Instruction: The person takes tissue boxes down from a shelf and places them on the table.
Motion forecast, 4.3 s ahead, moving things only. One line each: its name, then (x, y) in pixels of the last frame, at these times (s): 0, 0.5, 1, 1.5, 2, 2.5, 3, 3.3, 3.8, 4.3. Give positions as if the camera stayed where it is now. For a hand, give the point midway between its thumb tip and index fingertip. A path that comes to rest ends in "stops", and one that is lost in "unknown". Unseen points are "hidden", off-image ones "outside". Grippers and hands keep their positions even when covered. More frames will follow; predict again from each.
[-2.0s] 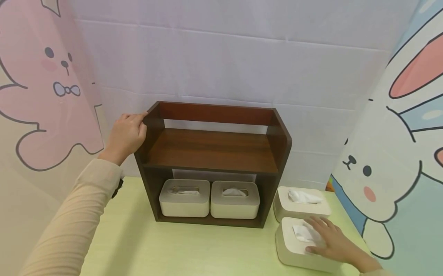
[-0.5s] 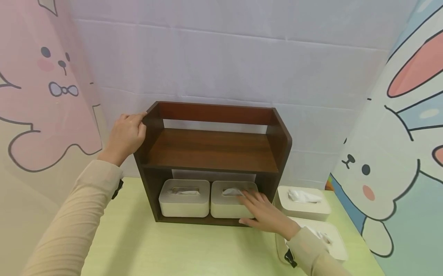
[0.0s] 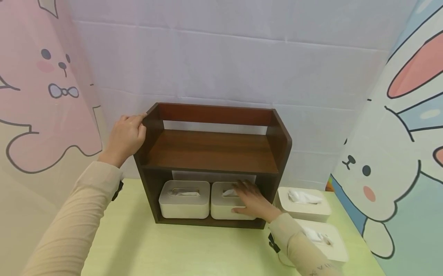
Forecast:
cream tissue box: (235, 199) (235, 200) (235, 200) (235, 200) (235, 201) (235, 201) (235, 201) (235, 202) (234, 204) (234, 215)
right hand: (231, 197) (231, 194) (233, 196) (232, 198) (233, 200) (234, 200) (233, 200) (234, 201) (234, 204) (234, 214)

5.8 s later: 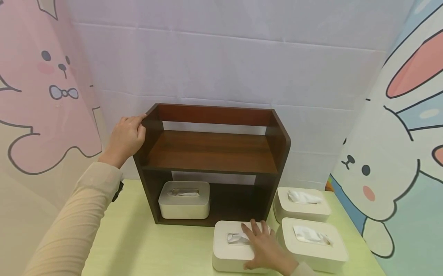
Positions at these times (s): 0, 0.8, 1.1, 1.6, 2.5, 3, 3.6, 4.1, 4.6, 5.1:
right hand: (242, 244) (241, 245) (240, 242) (226, 226) (200, 201) (194, 194) (192, 192) (191, 195) (190, 196) (187, 199)

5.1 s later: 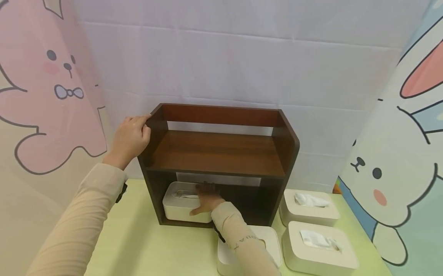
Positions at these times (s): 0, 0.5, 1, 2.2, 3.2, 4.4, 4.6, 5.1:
cream tissue box: (189, 201) (189, 201) (189, 201) (185, 212) (179, 239) (172, 247) stops
right hand: (192, 200) (190, 200) (190, 200) (187, 211) (179, 236) (174, 248) (174, 248) (178, 245)

